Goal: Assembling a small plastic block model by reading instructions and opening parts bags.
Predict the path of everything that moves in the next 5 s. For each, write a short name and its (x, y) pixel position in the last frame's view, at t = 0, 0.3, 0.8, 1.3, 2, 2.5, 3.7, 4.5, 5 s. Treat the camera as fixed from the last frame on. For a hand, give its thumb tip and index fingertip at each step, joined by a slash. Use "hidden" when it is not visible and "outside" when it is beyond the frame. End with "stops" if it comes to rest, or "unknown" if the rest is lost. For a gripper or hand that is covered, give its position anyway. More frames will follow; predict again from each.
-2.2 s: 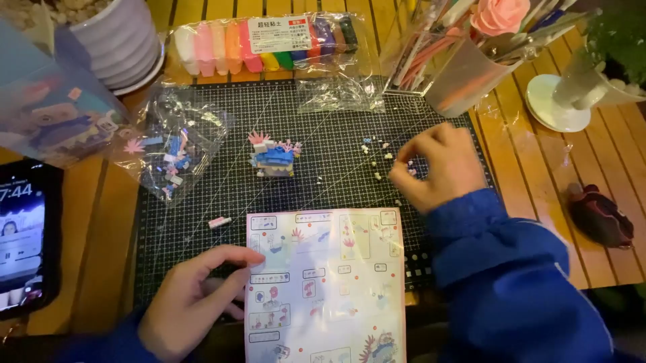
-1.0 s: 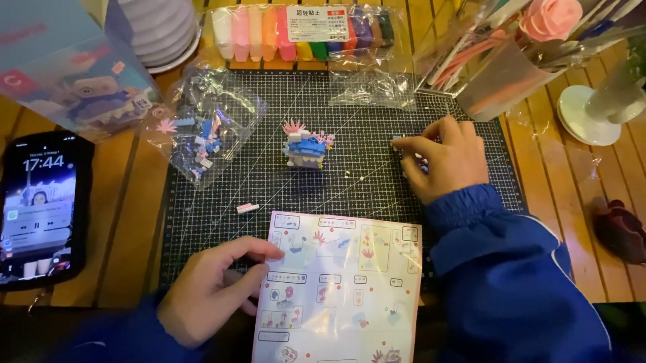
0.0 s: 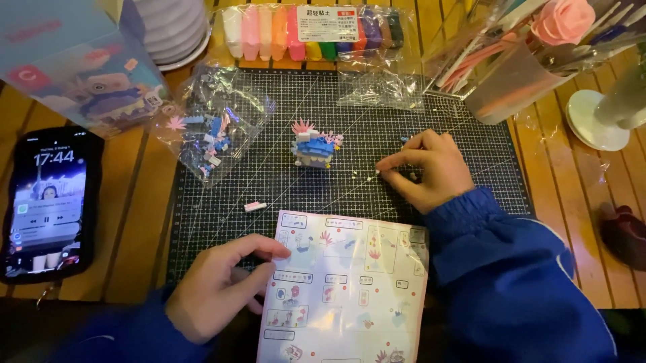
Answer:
smartphone in black wavy case: (53, 204) (53, 204) (53, 204) (53, 204) (53, 204) (53, 204) (53, 204) (52, 193) (50, 191)
left hand: (275, 265)/(289, 259) (273, 266)/(289, 258) (274, 267)/(289, 259) (275, 265)/(289, 258) (279, 266)/(291, 258) (280, 267)/(293, 256) (290, 266)/(269, 265) (93, 144)/(72, 138) (102, 156)/(28, 140)
right hand: (380, 171)/(378, 165) (420, 149)/(414, 143) (411, 154)/(399, 142) (402, 167)/(384, 157) (376, 179)/(376, 172) (380, 180)/(376, 172) (322, 294)/(311, 283) (333, 286)/(325, 267) (339, 288)/(328, 265)

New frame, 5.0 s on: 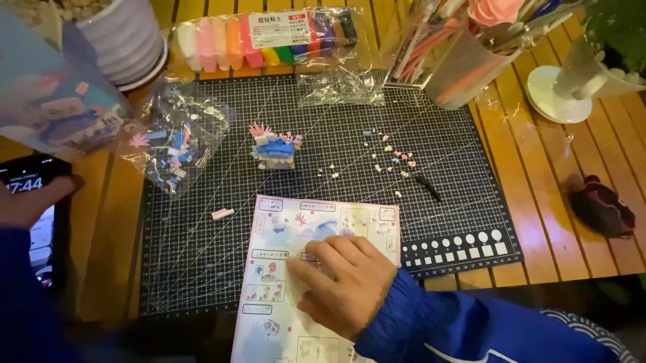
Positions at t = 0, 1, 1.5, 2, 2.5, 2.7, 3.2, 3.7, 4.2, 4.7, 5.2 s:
clear bag of blue and pink blocks: (176, 141) (176, 141) (179, 152) (213, 230) (257, 265) (268, 291) (282, 294) (290, 295) (285, 291) (286, 293) (290, 293)
smartphone in black wavy case: (30, 222) outside outside stops
left hand: (79, 182)/(4, 174) (114, 169)/(63, 198) (165, 164)/(160, 187) (186, 270)/(175, 286) (214, 303)/(220, 273) (225, 318)/(232, 287) (232, 322)/(255, 260) (239, 320)/(258, 266) (237, 326)/(254, 267) (243, 323)/(264, 274) (252, 347)/(267, 271)
right hand: (308, 287)/(293, 265) (300, 282)/(296, 252) (306, 279)/(301, 248) (344, 236)/(334, 206) (342, 261)/(321, 245) (318, 318)/(292, 307) (321, 302)/(289, 313) (312, 304)/(282, 311) (312, 278)/(297, 302) (315, 300)/(285, 305) (296, 323)/(287, 313)

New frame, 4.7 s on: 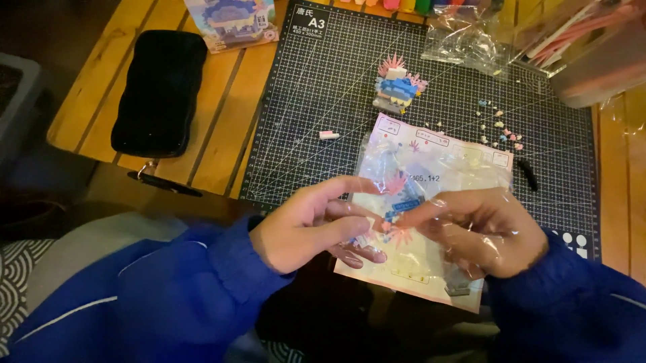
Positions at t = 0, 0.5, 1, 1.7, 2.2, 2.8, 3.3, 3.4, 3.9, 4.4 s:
clear bag of blue and pink blocks: (419, 210) (418, 213) (420, 214) (417, 206) (420, 206) (420, 208) (417, 202) (418, 202) (416, 199) (418, 197)
left hand: (366, 225)/(384, 193) (370, 246)/(392, 191) (371, 243)/(393, 188) (362, 217)/(380, 179) (358, 230)/(373, 184) (357, 226)/(375, 180) (358, 219)/(371, 182) (360, 218)/(370, 184) (365, 218)/(366, 176) (365, 217)/(355, 171)
right hand: (437, 226)/(402, 224) (399, 246)/(388, 237) (403, 248)/(387, 234) (400, 225)/(396, 227) (423, 220)/(395, 235) (453, 234)/(390, 218) (393, 226)/(380, 216) (388, 224)/(382, 218) (381, 224)/(381, 211) (382, 219)/(385, 206)

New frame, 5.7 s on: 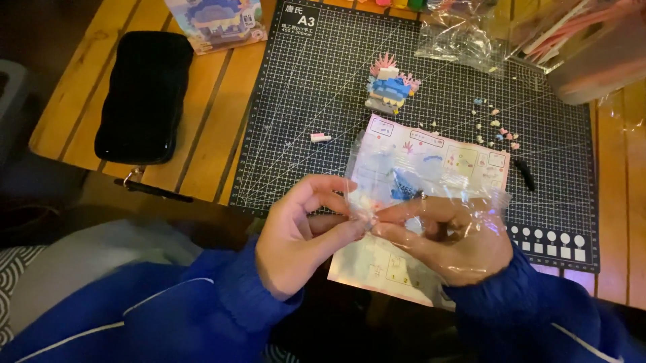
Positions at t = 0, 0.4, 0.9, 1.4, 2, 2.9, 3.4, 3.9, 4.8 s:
clear bag of blue and pink blocks: (416, 205) (426, 217) (420, 217) (413, 213) (409, 214) (408, 215) (405, 222) stops
left hand: (364, 229)/(353, 191) (364, 231)/(355, 204) (360, 230)/(354, 196) (362, 236)/(351, 202) (362, 238)/(348, 212) (358, 242)/(348, 214) (359, 245)/(347, 221) (363, 247)/(346, 223) (361, 241)/(345, 218)
right hand: (383, 231)/(380, 217) (386, 243)/(413, 237) (383, 237)/(382, 220) (382, 241)/(378, 223) (373, 239)/(391, 246) (382, 243)/(370, 227) (369, 252)/(361, 235) (371, 257)/(367, 245) (371, 239)/(388, 240)

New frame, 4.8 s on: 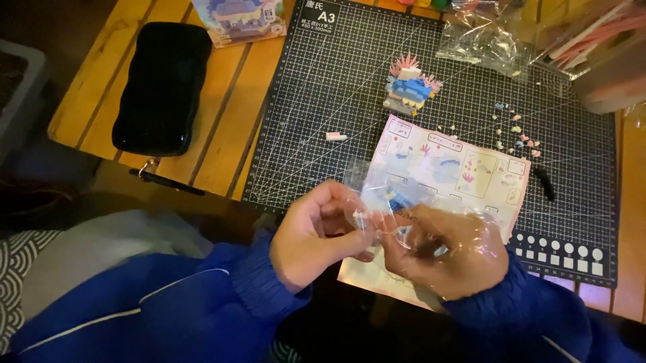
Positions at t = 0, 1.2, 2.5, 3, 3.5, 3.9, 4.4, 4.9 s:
clear bag of blue and pink blocks: (414, 220) (319, 141) (312, 137) stops
left hand: (373, 238)/(358, 214) (288, 195)/(276, 173) (278, 190)/(265, 171) stops
right hand: (383, 237)/(400, 239) (498, 134)/(497, 141) (474, 129)/(479, 125) (480, 128)/(473, 122) (471, 134)/(477, 126) (473, 177)/(473, 164) (401, 244)/(388, 201) (407, 234)/(396, 192)

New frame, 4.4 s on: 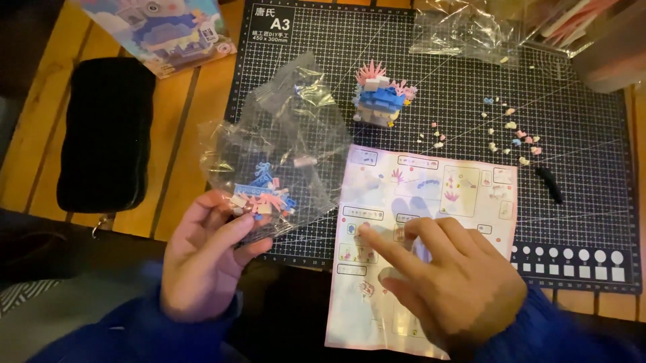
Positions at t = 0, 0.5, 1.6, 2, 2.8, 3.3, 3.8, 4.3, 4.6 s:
clear bag of blue and pink blocks: (276, 156) (275, 160) (336, 228) (318, 215) (312, 210) (381, 239) (388, 255) (393, 250) (397, 245)
paper instruction sheet: (424, 247) (433, 239) (431, 239) (431, 239) (398, 253) (407, 260) stops
left hand: (245, 224)/(228, 206) (248, 227)/(230, 207) (325, 279)/(314, 231) (311, 255)/(304, 210) (308, 247)/(303, 208) (354, 278)/(350, 232) (361, 282)/(361, 238) (367, 281)/(362, 236) (362, 273)/(361, 232)
right hand: (387, 276)/(366, 231) (392, 266)/(373, 221) (436, 257)/(416, 246) (556, 148)/(558, 139) (469, 235)/(472, 215) (431, 264)/(419, 253) (411, 285)/(390, 279) (409, 285)/(390, 266) (407, 275)/(393, 259)

